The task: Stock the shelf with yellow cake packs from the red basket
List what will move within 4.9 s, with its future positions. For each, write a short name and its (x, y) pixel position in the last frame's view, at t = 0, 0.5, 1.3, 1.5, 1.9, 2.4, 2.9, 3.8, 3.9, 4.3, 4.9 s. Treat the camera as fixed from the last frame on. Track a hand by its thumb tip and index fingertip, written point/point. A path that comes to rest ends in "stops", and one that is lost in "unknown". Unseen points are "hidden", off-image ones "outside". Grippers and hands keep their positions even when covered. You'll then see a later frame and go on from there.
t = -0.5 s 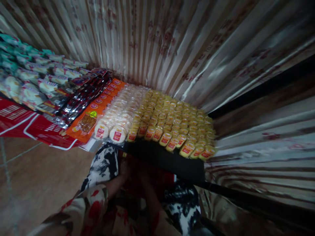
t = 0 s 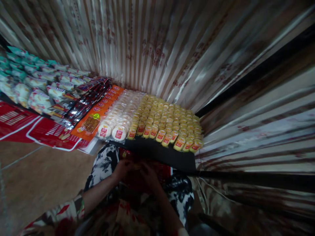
yellow cake pack: hidden (139, 157) (157, 151) (170, 149) (175, 145) (175, 144) stops
left hand: (132, 165)/(134, 165) (137, 159)/(138, 157) (153, 153)/(156, 146) (168, 150)/(172, 144) (174, 147)/(178, 141) (167, 147)/(173, 144) (167, 148)/(172, 144) (143, 170)/(146, 169) (143, 169)/(146, 168) unknown
right hand: (142, 170)/(139, 162) (143, 167)/(142, 160) (158, 160)/(159, 154) (171, 157)/(176, 153) (174, 151)/(178, 148) (174, 145)/(175, 145) (174, 144)/(173, 143) unknown

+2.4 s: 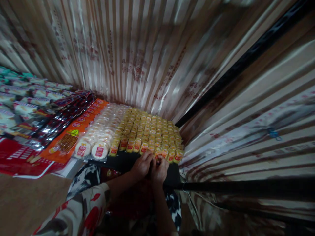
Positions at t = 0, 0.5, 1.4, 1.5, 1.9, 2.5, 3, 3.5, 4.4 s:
yellow cake pack: hidden hidden hidden hidden hidden hidden (127, 185) (126, 173) (124, 149)
left hand: (150, 160)/(156, 156) (150, 161)/(155, 156) (128, 189)/(131, 188) (128, 188)/(131, 186) unknown

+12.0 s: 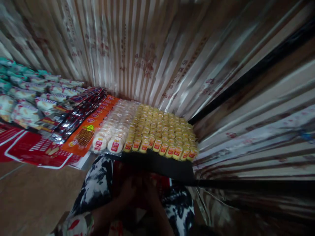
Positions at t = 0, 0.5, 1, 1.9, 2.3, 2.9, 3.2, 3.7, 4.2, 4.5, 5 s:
yellow cake pack: hidden (152, 162) (153, 149) (151, 146) stops
left hand: (134, 184)/(136, 176) (143, 169)/(148, 159) (143, 158)/(149, 151) (142, 158)/(148, 150) (142, 159)/(148, 150) (144, 159)/(147, 150) (143, 158)/(146, 149) (144, 155)/(148, 146) (145, 153)/(150, 146) (145, 153)/(149, 145) (146, 156)/(149, 148)
right hand: (142, 186)/(139, 180) (153, 168)/(153, 160) (155, 153)/(158, 150) (153, 153)/(151, 149) (151, 153)/(150, 148) (152, 155)/(150, 148) (153, 155)/(151, 150) (156, 155)/(153, 153) (139, 120)/(140, 113) (136, 120)/(138, 114) (134, 121)/(136, 115)

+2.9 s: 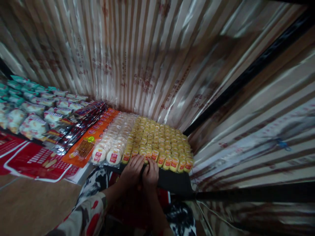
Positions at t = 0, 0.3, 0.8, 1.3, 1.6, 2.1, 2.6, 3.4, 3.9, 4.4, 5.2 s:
left hand: (141, 171)/(144, 161) (140, 169)/(143, 160) (141, 166)/(145, 157) (142, 164)/(147, 157) (142, 164)/(146, 156) (143, 167)/(146, 159) (144, 167)/(147, 159) (144, 164)/(148, 156) (145, 163)/(149, 156) (143, 164)/(149, 157) (141, 164)/(148, 156)
right hand: (149, 166)/(147, 159) (149, 166)/(148, 161) (153, 166)/(150, 164) (137, 131)/(138, 125) (134, 131)/(135, 126) (132, 133)/(134, 127) (130, 133)/(133, 128) (137, 125)/(141, 120) (138, 121)/(143, 118) (140, 121)/(146, 118) (146, 125)/(152, 122)

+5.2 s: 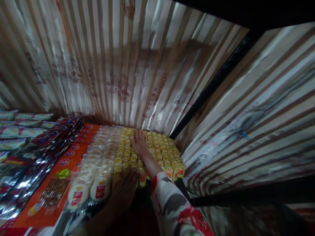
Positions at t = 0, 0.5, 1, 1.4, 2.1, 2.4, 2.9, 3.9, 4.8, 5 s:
left hand: (134, 188)/(140, 176) (133, 189)/(140, 177) (133, 193)/(141, 182) (153, 160)/(152, 150) (157, 164)/(155, 154) (156, 164)/(154, 154) (156, 163)/(155, 154) (155, 163)/(152, 152) (164, 161)/(161, 150) (163, 152)/(160, 142)
right hand: (132, 139)/(138, 133) (137, 150)/(141, 142) (152, 179)/(164, 175) (152, 173)/(165, 169) (159, 173)/(170, 169) (158, 173)/(168, 169) (163, 181)/(167, 175) (155, 179)/(160, 171) stops

